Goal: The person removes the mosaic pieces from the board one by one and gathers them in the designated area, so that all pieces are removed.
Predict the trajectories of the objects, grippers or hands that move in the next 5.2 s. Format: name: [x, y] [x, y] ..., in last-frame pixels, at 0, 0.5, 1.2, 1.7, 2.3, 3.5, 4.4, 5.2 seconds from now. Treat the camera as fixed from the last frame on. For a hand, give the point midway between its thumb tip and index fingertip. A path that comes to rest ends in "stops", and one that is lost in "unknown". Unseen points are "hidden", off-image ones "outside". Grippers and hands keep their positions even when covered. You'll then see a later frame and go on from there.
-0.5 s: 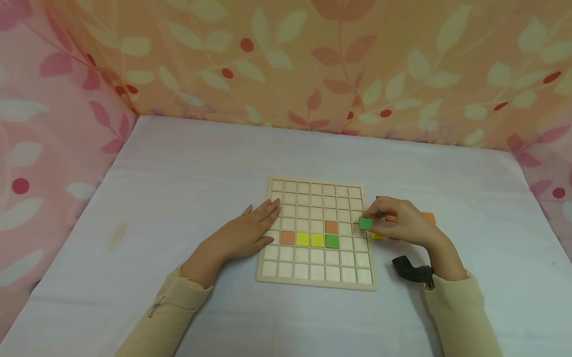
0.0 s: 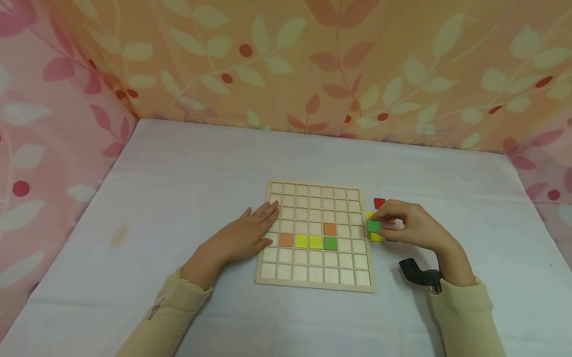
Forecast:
green square mosaic tile: [374, 226] [384, 229] [401, 230] [409, 231] [416, 239] [413, 236] stops
right hand: [376, 229] [384, 232] [402, 232] [408, 234] [416, 241] [416, 233] [396, 223] [347, 226]

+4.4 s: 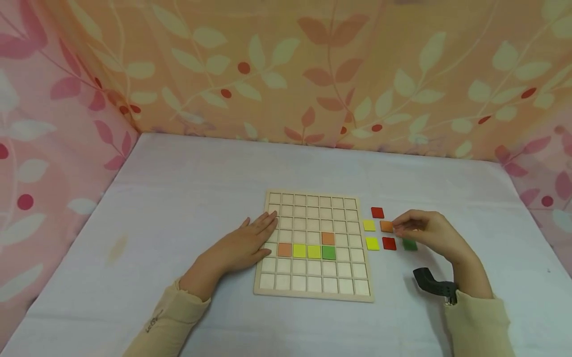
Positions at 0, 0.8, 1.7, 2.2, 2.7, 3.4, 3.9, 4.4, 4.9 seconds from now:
orange square mosaic tile: [328, 239] [328, 239] [328, 239] [328, 238] [328, 237] [328, 237] [327, 237] [330, 235] [339, 233]
right hand: [393, 230] [344, 233] [328, 238] [328, 239] [329, 239] [328, 235] [326, 236] [330, 233] [338, 230]

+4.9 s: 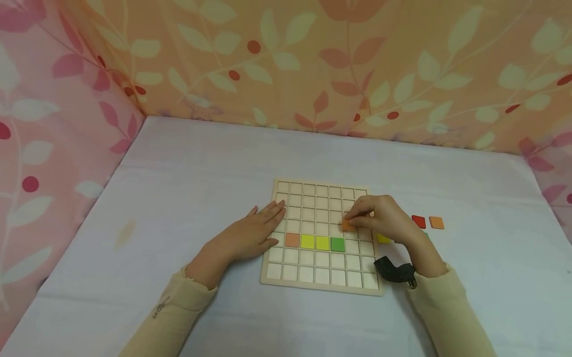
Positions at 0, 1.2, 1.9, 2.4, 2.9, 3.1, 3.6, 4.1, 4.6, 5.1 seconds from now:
orange square mosaic tile: [349, 226] [364, 231] [363, 235] [362, 237] [375, 234] [379, 234] [384, 231] [391, 229] [396, 228] [401, 229]
right hand: [348, 224] [362, 228] [363, 233] [362, 235] [375, 233] [378, 232] [383, 230] [391, 229] [396, 228] [400, 227]

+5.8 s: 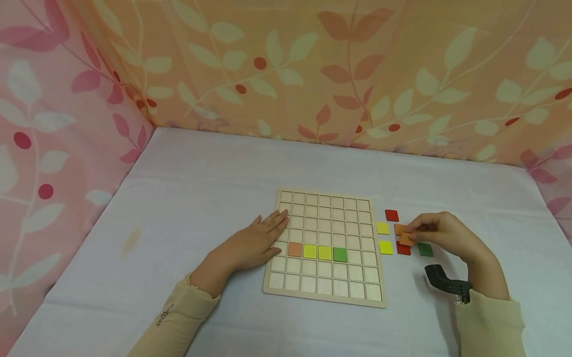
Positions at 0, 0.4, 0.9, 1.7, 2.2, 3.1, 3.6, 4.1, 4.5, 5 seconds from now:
orange square mosaic tile: [406, 239] [409, 239] [416, 241] [429, 246] [437, 247] [446, 250] stops
right hand: [407, 237] [410, 237] [417, 238] [430, 243] [439, 244] [448, 246] [448, 246] [446, 246] stops

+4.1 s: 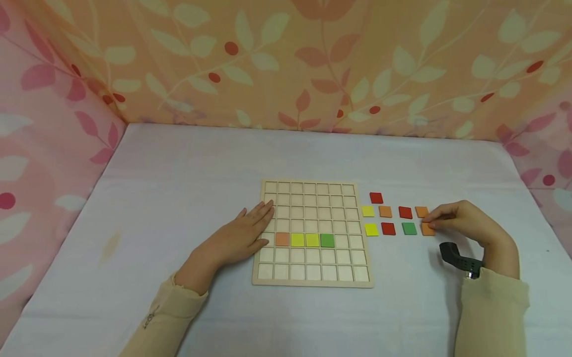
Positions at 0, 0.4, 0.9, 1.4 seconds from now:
right hand: [429, 225] [429, 224] [428, 221] [419, 216]

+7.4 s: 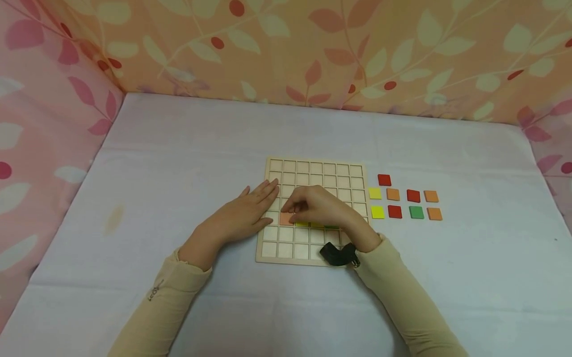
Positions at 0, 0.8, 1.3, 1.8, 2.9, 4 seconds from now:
orange square mosaic tile: [286, 219] [286, 219] [286, 220] [286, 219] [304, 223] [327, 223]
right hand: [285, 218] [285, 218] [285, 217] [283, 217] [303, 219] [328, 220]

